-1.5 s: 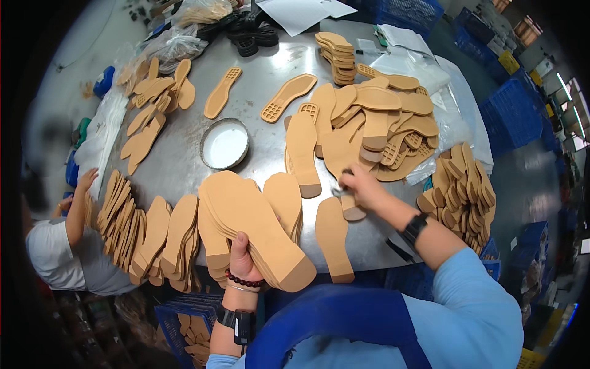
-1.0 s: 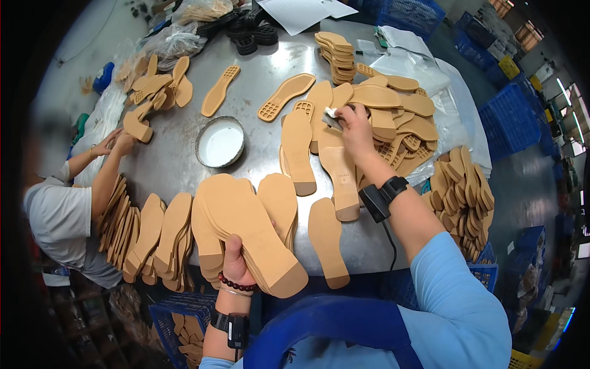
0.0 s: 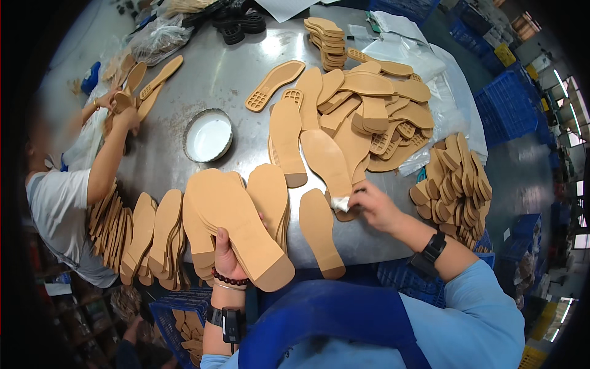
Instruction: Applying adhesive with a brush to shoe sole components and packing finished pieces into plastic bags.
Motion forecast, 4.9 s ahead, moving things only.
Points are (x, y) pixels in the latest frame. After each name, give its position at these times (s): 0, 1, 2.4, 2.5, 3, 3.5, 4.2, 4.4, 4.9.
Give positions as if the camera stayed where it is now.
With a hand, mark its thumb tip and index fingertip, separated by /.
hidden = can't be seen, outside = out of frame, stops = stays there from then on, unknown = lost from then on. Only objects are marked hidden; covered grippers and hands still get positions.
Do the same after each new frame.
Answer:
stack of tan shoe soles: (240, 230) (240, 231) (250, 233) (248, 236) (279, 243) (299, 236) (329, 259) (333, 265) (324, 267)
metal clip brush with white pad: (342, 203) (375, 187) (393, 205) (393, 205) (393, 205) (379, 201) (325, 279) (298, 225) (306, 211)
tan shoe sole: (329, 170) (329, 170) (338, 207) (347, 203) (286, 226) (299, 209) (324, 232) (337, 252) (329, 257)
left hand: (216, 227)/(248, 208) (218, 229)/(246, 207) (225, 234)/(261, 209) (220, 238)/(261, 210) (243, 266)/(306, 213) (281, 240)/(321, 200) (338, 274)/(342, 232) (338, 278)/(341, 239) (327, 285)/(333, 244)
right hand: (358, 208)/(354, 205) (378, 184)/(380, 176) (318, 247)/(294, 232) (332, 237)/(312, 219) (404, 189)/(413, 171) (375, 200)/(380, 193) (338, 268)/(340, 264) (317, 232)/(318, 225) (319, 211)/(335, 208)

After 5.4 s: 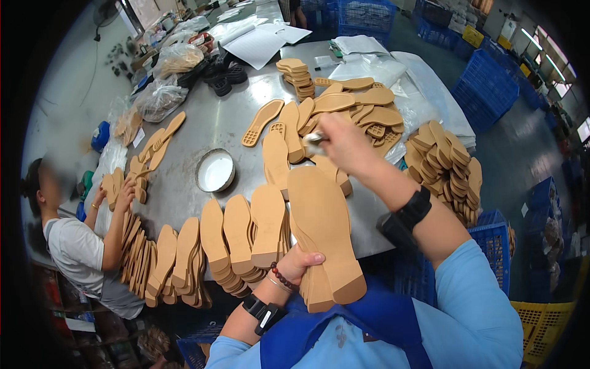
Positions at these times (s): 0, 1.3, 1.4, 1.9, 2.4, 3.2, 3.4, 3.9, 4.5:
stack of tan shoe soles: (323, 240) (281, 227) (278, 224) (253, 232) (266, 216) (273, 229) (272, 231) (276, 241) (269, 234)
metal clip brush with white pad: (314, 142) (362, 212) (363, 211) (366, 209) (365, 210) (364, 211) (335, 214) (252, 232) (225, 137)
tan shoe sole: (327, 232) (282, 205) (277, 202) (248, 224) (265, 207) hidden hidden hidden hidden
tan shoe sole: hidden hidden hidden hidden (290, 139) (271, 217) (274, 219) (285, 233) (273, 228)
left hand: (323, 257)/(334, 233) (283, 229)/(294, 206) (283, 226)/(294, 204) (231, 243)/(259, 207) (250, 218)/(274, 199) (255, 232)/(285, 208) (254, 235)/(286, 210) (268, 253)/(296, 229) (271, 259)/(280, 223)
right hand: (324, 149)/(329, 138) (358, 196)/(371, 181) (338, 221)/(335, 188) (313, 158)/(312, 137) (317, 192)/(308, 152) (369, 207)/(374, 196) (352, 216)/(364, 206) (277, 227)/(274, 222) (242, 143)/(241, 129)

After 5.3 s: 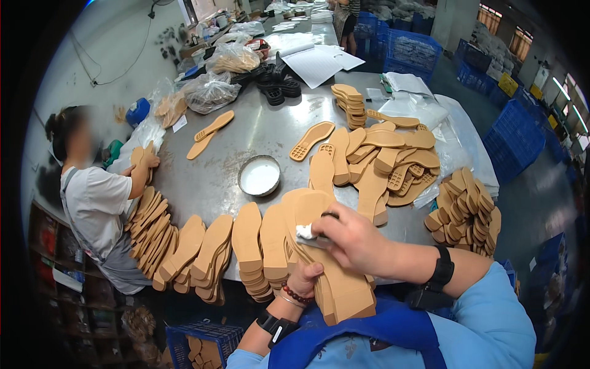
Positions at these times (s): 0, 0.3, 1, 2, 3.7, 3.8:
stack of tan shoe soles: (327, 260) (331, 263) (337, 264) (312, 231) (277, 242) (277, 241)
metal clip brush with white pad: (311, 233) (315, 239) (342, 201) (347, 253) (410, 237) (410, 237)
tan shoe sole: (334, 260) (338, 266) (343, 258) (320, 224) (280, 237) (280, 236)
left hand: (318, 262)/(333, 234) (327, 270)/(337, 241) (330, 272)/(343, 249) (308, 233)/(323, 212) (259, 251)/(281, 234) (259, 250)/(280, 233)
right hand: (319, 228)/(310, 216) (325, 223)/(317, 213) (346, 212)/(348, 203) (360, 257)/(354, 252) (416, 146)/(412, 135) (423, 143)/(419, 131)

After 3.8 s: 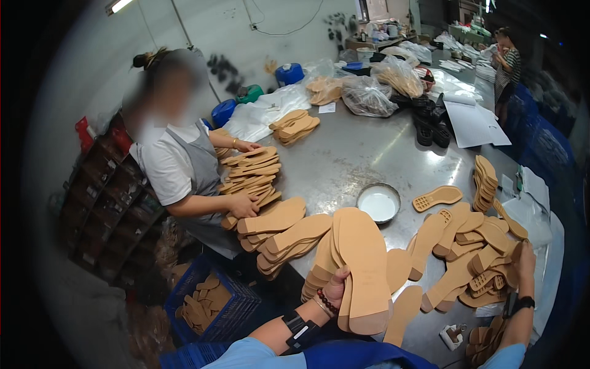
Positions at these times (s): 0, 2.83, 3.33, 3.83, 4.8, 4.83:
stack of tan shoe soles: (360, 270) (392, 329) (382, 323) (384, 322) (385, 335) (385, 333)
metal clip brush with white pad: (453, 336) (453, 336) (453, 336) (453, 336) (414, 304) (407, 311)
tan shoe sole: (365, 268) (394, 319) (380, 313) (381, 312) (389, 333) (389, 332)
left hand: (341, 268)/(367, 265) (392, 320)/(407, 326) (380, 315)/(399, 319) (382, 315)/(398, 319) (388, 341)/(391, 332) (387, 340)/(391, 331)

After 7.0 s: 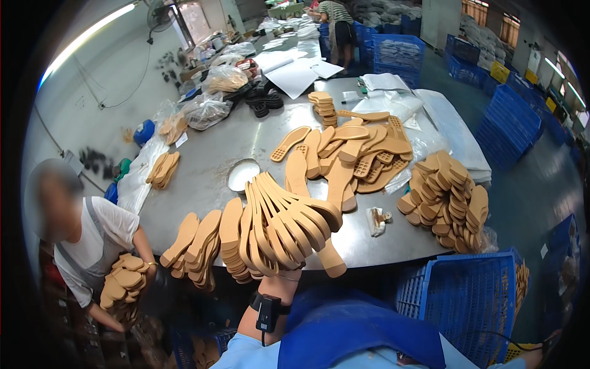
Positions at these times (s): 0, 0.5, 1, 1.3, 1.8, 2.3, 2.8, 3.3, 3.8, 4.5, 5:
stack of tan shoe soles: (284, 226) (284, 236) (262, 252) (248, 249) (235, 227) (246, 232) (257, 223) (251, 232) (245, 230) (250, 207) (264, 223)
tan shoe sole with grid heel: (290, 143) (290, 143) (290, 143) (290, 143) (290, 143) (290, 143) (290, 143) (290, 143) (294, 145) (247, 198) (256, 219)
left hand: (279, 207)/(300, 190) (289, 223)/(295, 203) (296, 252)/(279, 221) (248, 242)/(258, 215) (212, 224)/(238, 204) (224, 221)/(246, 211) (227, 216)/(253, 203) (219, 228)/(239, 213) (227, 230)/(245, 219) (233, 210)/(258, 193) (236, 218)/(268, 205)

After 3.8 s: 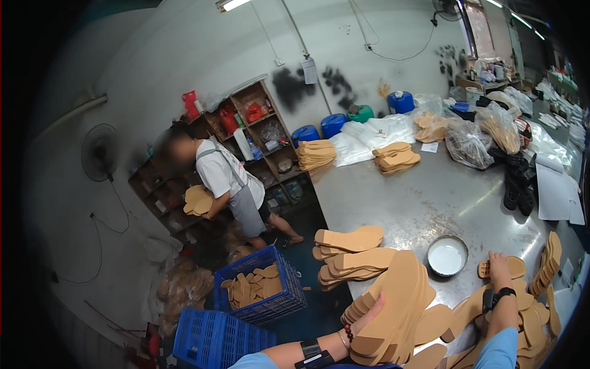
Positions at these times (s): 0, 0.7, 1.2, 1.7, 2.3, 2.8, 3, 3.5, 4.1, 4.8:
stack of tan shoe soles: (392, 309) (412, 322) (402, 341) (407, 362) (394, 354) (403, 366) (405, 365) (413, 347) (419, 346) (419, 345)
metal clip brush with white pad: outside outside outside outside outside (440, 345) (423, 348) outside outside outside
tan shoe sole with grid heel: (502, 268) (416, 330) (401, 338) (409, 363) (396, 356) outside outside (411, 340) hidden hidden
left hand: (382, 295)/(404, 300) (399, 315)/(432, 314) (393, 319)/(424, 328) (391, 362)/(420, 347) (367, 354)/(410, 340) outside/(418, 350) outside/(419, 351) (402, 334)/(425, 336) (427, 347)/(452, 340) (416, 314)/(444, 327)
right hand: (493, 261)/(491, 249) outside/(403, 353) outside outside outside (434, 353)/(438, 345) (429, 354)/(434, 347) outside outside outside

